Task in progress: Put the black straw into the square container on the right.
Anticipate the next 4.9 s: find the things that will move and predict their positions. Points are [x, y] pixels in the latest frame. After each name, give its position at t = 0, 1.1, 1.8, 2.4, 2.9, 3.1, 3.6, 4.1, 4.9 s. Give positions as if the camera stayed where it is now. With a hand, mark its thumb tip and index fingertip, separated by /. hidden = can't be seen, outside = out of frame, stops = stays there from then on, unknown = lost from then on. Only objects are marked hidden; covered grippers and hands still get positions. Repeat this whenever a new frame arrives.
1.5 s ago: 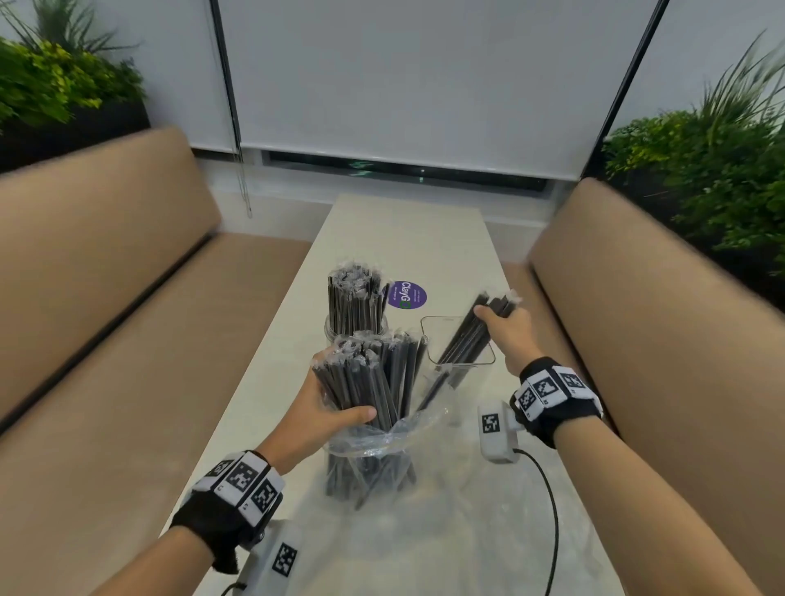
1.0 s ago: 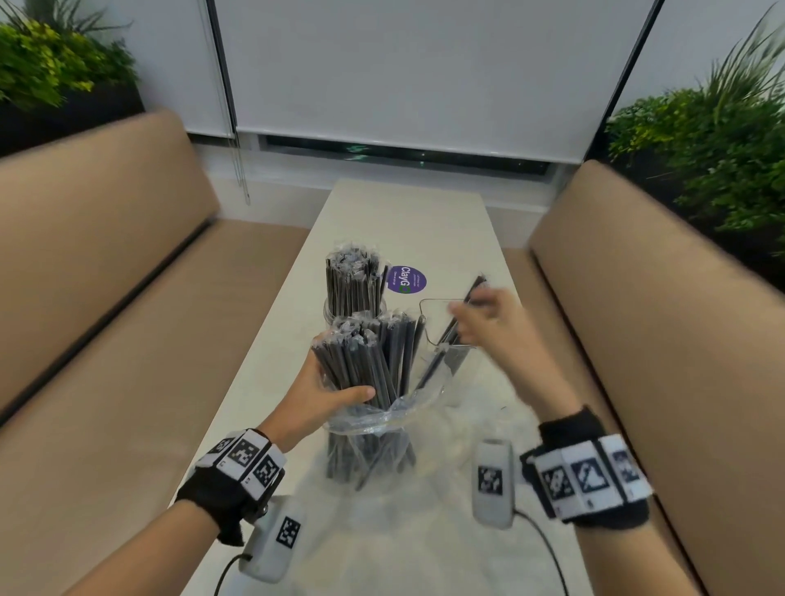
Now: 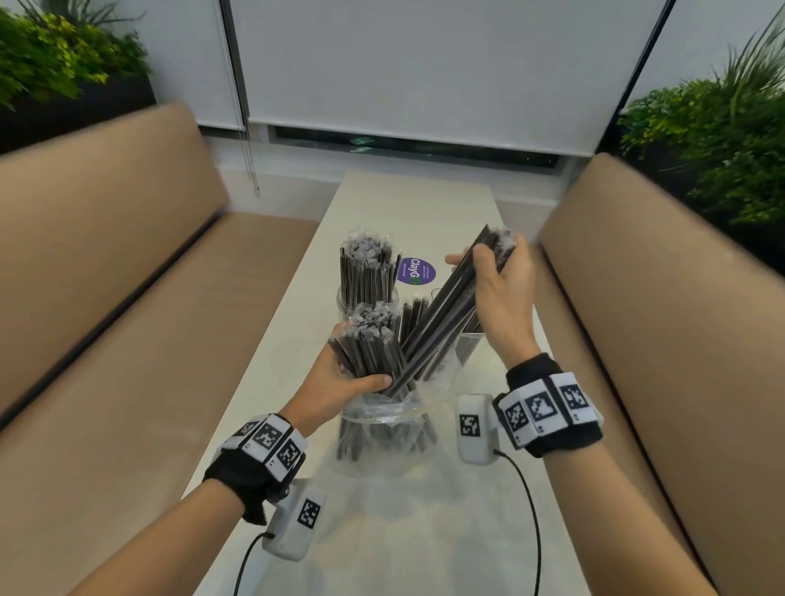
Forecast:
clear plastic straw bag: [392, 424] [393, 428] [389, 436] [393, 433] [384, 450] [382, 449] [386, 435] [385, 436] [374, 454]
large bundle of black straws: [372, 366] [373, 370] [373, 374] [369, 373] [368, 392] [367, 393] [359, 396] [356, 404] [370, 392]
bunch of black straws: [446, 312] [467, 307] [471, 310] [471, 310] [471, 310] [471, 310] [471, 310] hidden hidden
bunch of black straws: hidden hidden [402, 361] [441, 341] [408, 376] [405, 378] [547, 208] [468, 298] [465, 308]
left hand: [387, 382]/[367, 344] [380, 382]/[362, 347] [389, 390]/[372, 340] [390, 380]/[374, 349] [394, 372]/[373, 338] [392, 372]/[375, 340] [382, 373]/[363, 349] [380, 375]/[362, 351] [377, 417]/[376, 330]
right hand: [479, 247]/[480, 245] [478, 272]/[481, 254] [382, 359]/[402, 313] [447, 289]/[444, 303] [396, 328]/[405, 322] [382, 357]/[394, 334] [562, 151]/[584, 144] [463, 265]/[482, 241] [350, 388]/[370, 339]

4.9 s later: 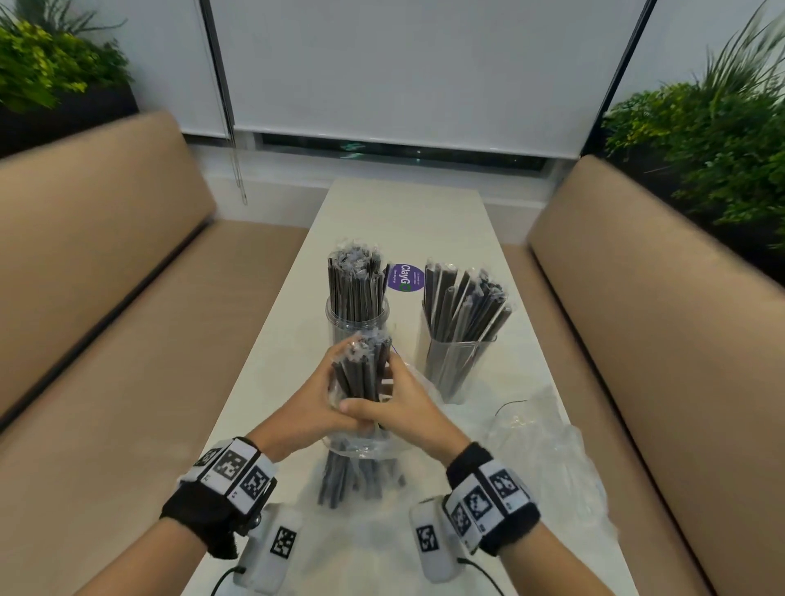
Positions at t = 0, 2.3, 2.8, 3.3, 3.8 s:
large bundle of black straws: [362, 406] hidden hidden hidden [456, 319]

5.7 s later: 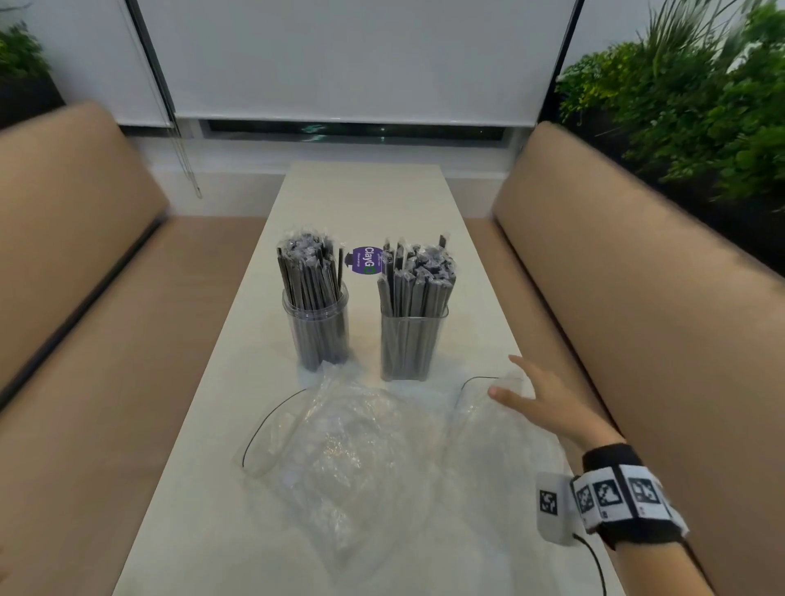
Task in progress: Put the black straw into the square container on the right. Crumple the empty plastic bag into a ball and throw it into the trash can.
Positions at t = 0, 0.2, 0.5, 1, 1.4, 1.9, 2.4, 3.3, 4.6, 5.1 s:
clear plastic straw bag: [343, 457] [343, 457] [343, 457] [397, 484] [301, 438] [277, 489] [321, 531] hidden outside outside
empty clear plastic bag: [497, 461] [503, 459] [512, 456] [456, 479] [334, 453] [308, 487] [337, 516] hidden outside outside

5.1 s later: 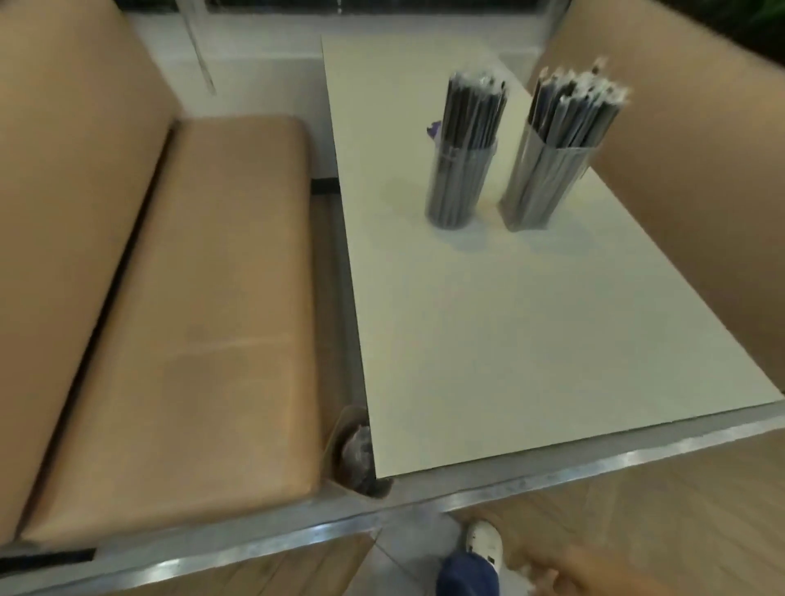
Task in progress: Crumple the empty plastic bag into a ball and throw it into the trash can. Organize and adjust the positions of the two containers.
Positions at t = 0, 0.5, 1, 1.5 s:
square clear container: [543, 176] [543, 176] [543, 186] [520, 162]
round clear container of straws: [464, 154] [464, 154] [465, 156] [440, 134]
large bundle of black straws: [564, 133] [564, 133] [562, 138] [536, 113]

